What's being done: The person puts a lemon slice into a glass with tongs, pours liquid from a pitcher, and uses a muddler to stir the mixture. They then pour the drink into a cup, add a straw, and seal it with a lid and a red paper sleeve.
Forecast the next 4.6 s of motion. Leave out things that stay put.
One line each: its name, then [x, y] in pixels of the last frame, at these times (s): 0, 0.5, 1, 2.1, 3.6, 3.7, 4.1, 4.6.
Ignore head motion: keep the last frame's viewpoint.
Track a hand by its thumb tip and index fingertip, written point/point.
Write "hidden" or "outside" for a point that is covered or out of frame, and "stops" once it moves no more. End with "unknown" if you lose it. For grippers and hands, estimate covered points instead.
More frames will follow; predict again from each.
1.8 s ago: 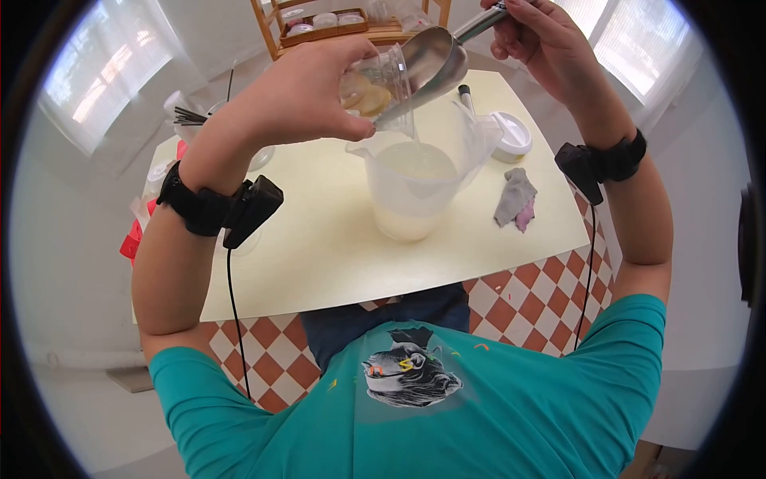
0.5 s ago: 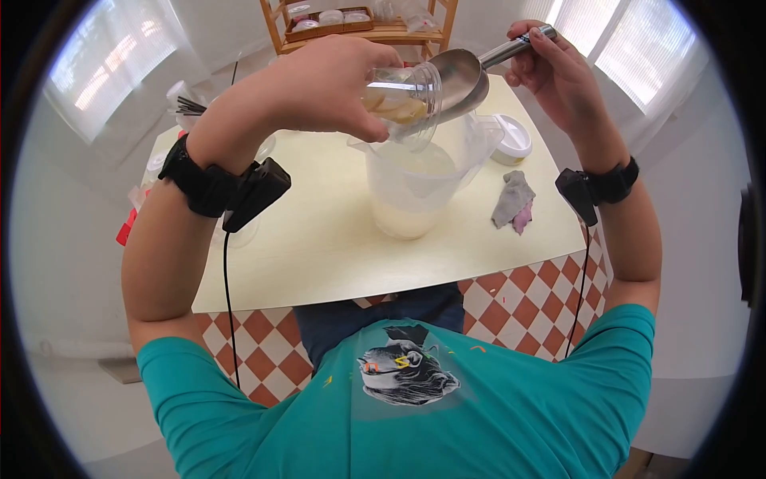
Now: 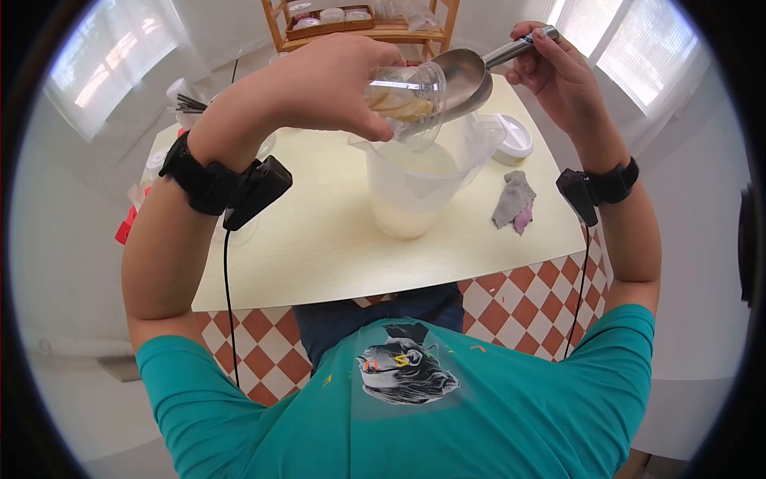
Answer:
clear plastic cup: [405, 103] [407, 102] [409, 102] [408, 100] [402, 102] [401, 102] [402, 102] [382, 97]
metal scoop: [464, 79] [466, 79] [467, 80] [466, 78] [462, 76] [462, 76] [461, 76] [448, 61]
lemon slice: [408, 109] [409, 108] [410, 109] [409, 109] [404, 109] [403, 109] [403, 109] [385, 104]
left hand: [377, 128]/[390, 68] [377, 127]/[391, 70] [378, 125]/[394, 70] [380, 124]/[392, 67] [374, 127]/[387, 72] [374, 127]/[387, 71] [373, 127]/[386, 71] [360, 129]/[374, 65]

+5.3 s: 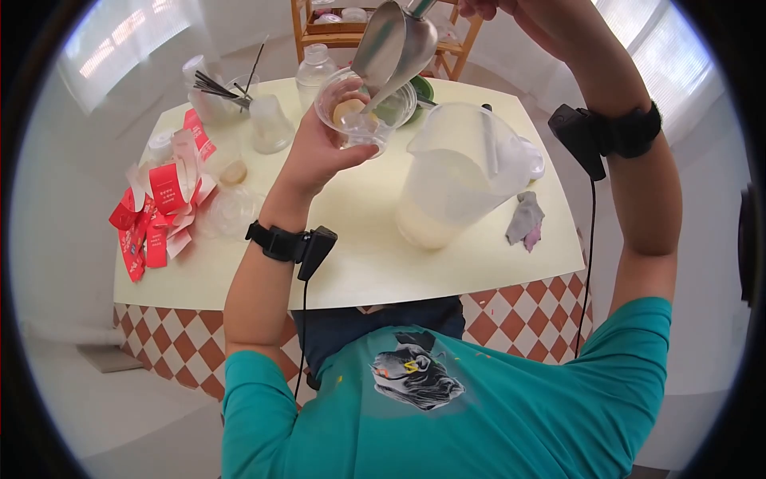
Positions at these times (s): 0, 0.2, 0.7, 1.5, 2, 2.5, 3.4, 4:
clear plastic cup: [361, 111] [350, 119] [339, 138] [338, 140] [335, 139] [335, 140] [339, 144] [339, 146]
metal scoop: [396, 43] [405, 43] [526, 91] [501, 103] [491, 100] [475, 96] stops
lemon slice: [348, 114] [340, 124] [337, 144] [336, 146] [333, 145] [332, 146] [335, 150] [336, 150]
left hand: [376, 151]/[359, 84] [364, 154]/[348, 98] [353, 162]/[337, 124] [352, 164]/[336, 125] [349, 164]/[333, 125] [348, 166]/[332, 127] [350, 170]/[336, 130] [351, 171]/[335, 131]
right hand: outside outside [529, 91]/[524, 84] [510, 123]/[507, 125] [495, 127]/[489, 127] [466, 126]/[481, 126] [479, 119]/[489, 128] [499, 172]/[498, 159]

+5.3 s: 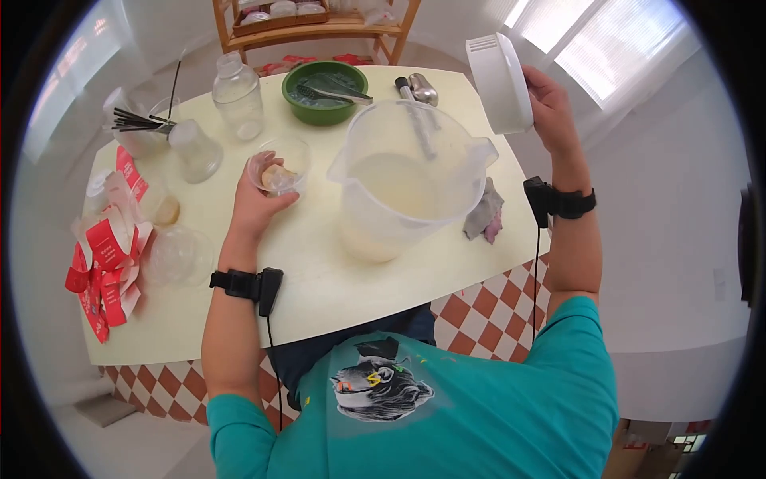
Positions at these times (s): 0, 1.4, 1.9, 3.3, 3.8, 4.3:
translucent plastic pitcher: [400, 180] [400, 180] [414, 189] [490, 114] stops
white pitcher lid: [499, 83] [423, 154] [449, 152] [520, 82] stops
right hand: [510, 87]/[502, 71] [463, 124]/[451, 107] [513, 161]/[478, 147] [549, 108]/[542, 114] [468, 115]/[480, 100] [348, 107]/[369, 85]

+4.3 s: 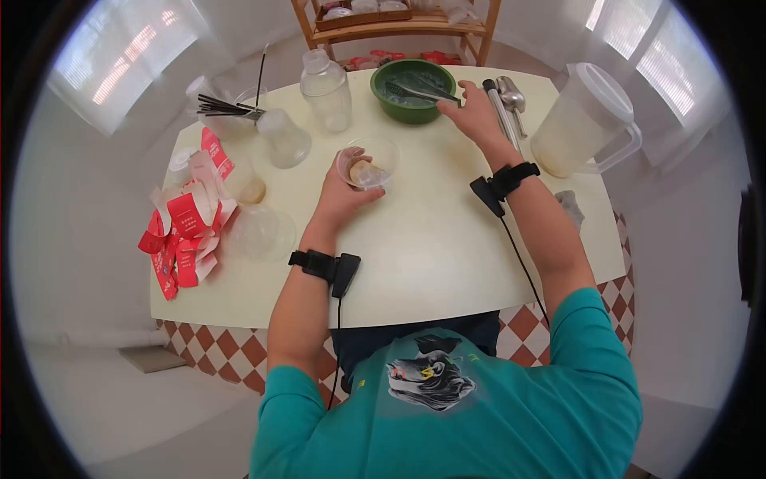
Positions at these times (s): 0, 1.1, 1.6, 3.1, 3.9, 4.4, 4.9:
clear plastic cup: [366, 165] [390, 89] [394, 82] [395, 78] [409, 163] [356, 146] [252, 111]
metal tongs: [427, 92] [448, 87] [453, 88] hidden hidden [434, 89] [434, 90]
lemon slice: [361, 171] [382, 99] [394, 93] [426, 100] stops
left hand: [383, 194]/[360, 150] [397, 111]/[378, 73] [390, 101]/[396, 62] [383, 100]/[396, 57] [424, 193]/[402, 148] [366, 175]/[342, 129] [237, 116]/[248, 96]
right hand: [438, 108]/[458, 87] [461, 96]/[469, 81] [469, 91]/[477, 80] unknown

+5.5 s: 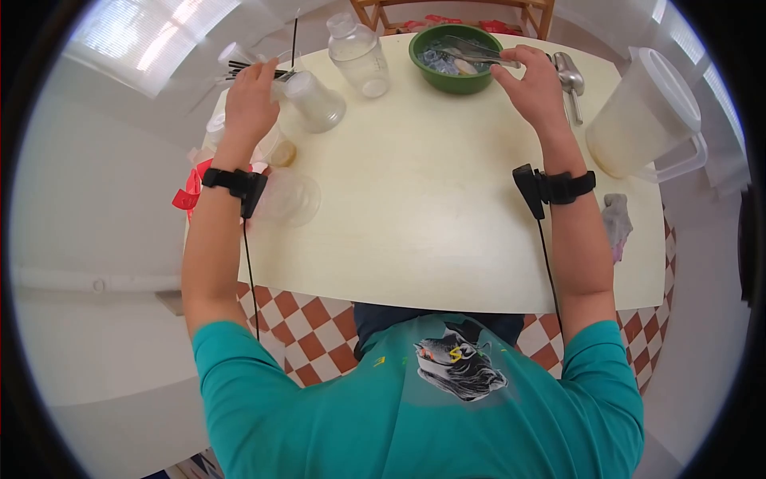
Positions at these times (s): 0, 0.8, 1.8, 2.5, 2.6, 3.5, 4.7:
metal tongs: [481, 55] [479, 57] [465, 49] [483, 57] [482, 54] [481, 51] [474, 47]
clear plastic cup with amber residue: [276, 147] [314, 154] [409, 135] stops
lemon slice: [466, 67] [466, 67] [466, 67] [466, 67] [466, 67] [466, 67] [455, 55]
left hand: [275, 92]/[284, 61] [322, 155]/[296, 118] [430, 165]/[409, 100] [431, 163]/[409, 104] unknown
right hand: [494, 66]/[504, 54] [493, 69]/[504, 56] [481, 60]/[490, 52] [511, 62]/[512, 55] [509, 58]/[511, 50] [510, 47]/[511, 44] [509, 47]/[506, 44]

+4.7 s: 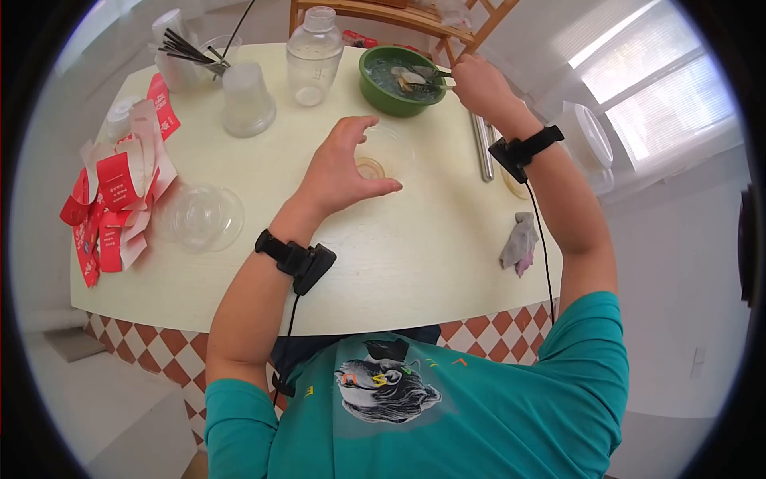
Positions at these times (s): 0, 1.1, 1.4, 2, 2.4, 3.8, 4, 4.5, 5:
metal tongs: [431, 78] [426, 77] [445, 65] [448, 78] [447, 103] [420, 73] [420, 74] [417, 72] [432, 73]
lemon slice: [407, 80] [403, 73] [415, 65] [420, 77] [400, 103] hidden hidden [374, 164] [373, 163]
left hand: [396, 186]/[376, 123] [395, 184]/[376, 125] [395, 186]/[376, 124] [393, 184]/[370, 116] [395, 184]/[363, 107] unknown
right hand: [465, 85]/[462, 82] [460, 79]/[457, 78] [470, 74]/[469, 70] [476, 91]/[476, 89] [486, 112]/[477, 106] [451, 75]/[448, 74] [454, 75]/[451, 75] [447, 83]/[446, 82] [465, 79]/[463, 79]

